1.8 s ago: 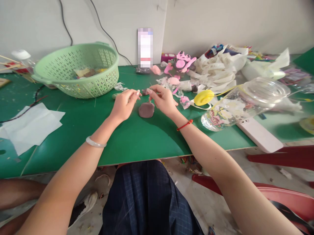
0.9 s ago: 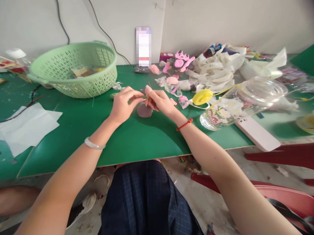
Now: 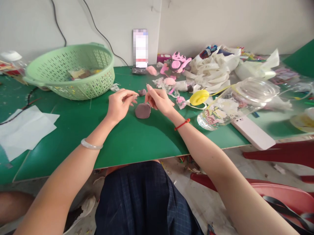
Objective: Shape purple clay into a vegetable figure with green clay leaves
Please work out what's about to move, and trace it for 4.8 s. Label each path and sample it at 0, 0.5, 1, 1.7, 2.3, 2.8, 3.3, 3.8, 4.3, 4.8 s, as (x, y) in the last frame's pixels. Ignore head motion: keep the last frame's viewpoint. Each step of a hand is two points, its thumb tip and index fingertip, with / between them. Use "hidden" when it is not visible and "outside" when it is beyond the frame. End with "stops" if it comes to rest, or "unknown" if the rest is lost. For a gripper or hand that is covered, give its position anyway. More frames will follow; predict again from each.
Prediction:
left hand: (138, 95)/(138, 96) (144, 98)/(135, 102) (141, 93)/(136, 96) (141, 94)/(138, 94) (140, 91)/(137, 103) (143, 94)/(140, 104) (143, 93)/(138, 106) (141, 94)/(139, 103) (140, 94)/(139, 101) (122, 90)/(122, 92)
right hand: (145, 81)/(147, 102) (145, 81)/(147, 101) (137, 95)/(140, 93) (143, 89)/(141, 95) (135, 103)/(134, 95) (137, 99)/(138, 101) (136, 101)/(136, 98) (139, 99)/(137, 99) (141, 98)/(140, 101) (143, 90)/(141, 95)

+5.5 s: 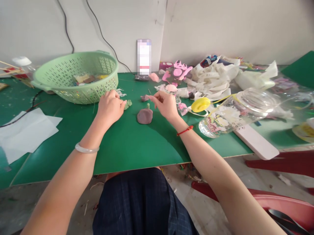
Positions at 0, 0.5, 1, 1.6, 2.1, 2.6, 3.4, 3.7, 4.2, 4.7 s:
purple clay vegetable with green stem: (145, 116) (145, 116) (145, 116) (145, 110) (143, 104) (140, 102) (142, 102) stops
left hand: (125, 102)/(124, 107) (140, 103)/(139, 102) (149, 115)/(142, 109) (149, 117)/(143, 103) (146, 111)/(141, 95) (144, 108)/(139, 93) (145, 107)/(141, 92) (146, 108)/(141, 94) stops
right hand: (146, 95)/(153, 103) (152, 86)/(152, 94) (152, 87)/(157, 98) (154, 84)/(155, 94) (152, 86)/(153, 93) (151, 89)/(153, 92) (156, 84)/(155, 89) (155, 86)/(157, 91) (157, 82)/(155, 95) (153, 88)/(154, 90)

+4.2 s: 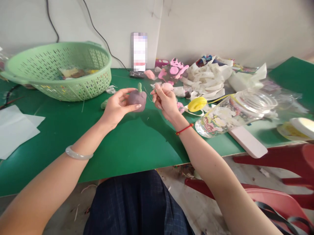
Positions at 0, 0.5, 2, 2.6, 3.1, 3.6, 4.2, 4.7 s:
right hand: (154, 79)/(152, 93) (150, 85)/(150, 88) (151, 83)/(150, 91) (151, 83)/(148, 88) (151, 84)/(149, 89) (152, 81)/(149, 92) (150, 87)/(146, 85) (148, 87)/(147, 90)

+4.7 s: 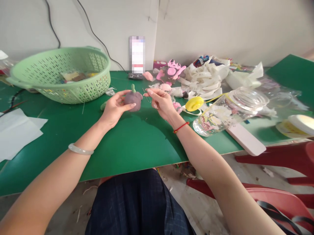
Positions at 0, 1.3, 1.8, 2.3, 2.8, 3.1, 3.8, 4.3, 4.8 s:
purple clay vegetable with green stem: (133, 101) (135, 103) (134, 102) (135, 103) stops
right hand: (146, 88)/(145, 91) (147, 85)/(146, 96) (146, 88)/(147, 95) (142, 91)/(146, 99) (141, 93)/(146, 100) (142, 93)/(144, 99) (142, 94)/(147, 102) (147, 88)/(147, 100) (145, 91)/(147, 101)

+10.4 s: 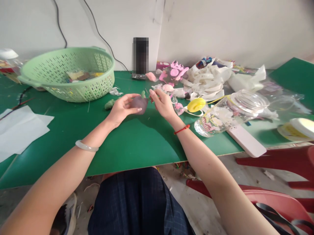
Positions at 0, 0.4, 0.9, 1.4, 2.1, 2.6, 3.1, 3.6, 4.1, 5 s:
purple clay vegetable with green stem: (139, 104) (139, 105) (137, 103) (139, 103) (139, 104) (136, 101) (137, 101) (144, 113) stops
green clay lump: (110, 104) (110, 104) (110, 104) (110, 104) (110, 104) (110, 104) (110, 104) (118, 103) (134, 104) (121, 101)
left hand: (142, 110)/(139, 96) (142, 110)/(139, 96) (141, 108)/(137, 94) (141, 109)/(138, 95) (142, 110)/(139, 95) (140, 106)/(135, 93) (142, 107)/(136, 92) (126, 110)/(119, 102) (135, 111)/(137, 99) (129, 105)/(125, 95)
right hand: (148, 89)/(151, 100) (145, 93)/(150, 102) (144, 95)/(149, 100) (145, 91)/(149, 99) (148, 90)/(150, 99) (146, 93)/(148, 105) (139, 98)/(145, 103) (140, 103)/(149, 109) (139, 97)/(145, 101) (157, 80)/(157, 92)

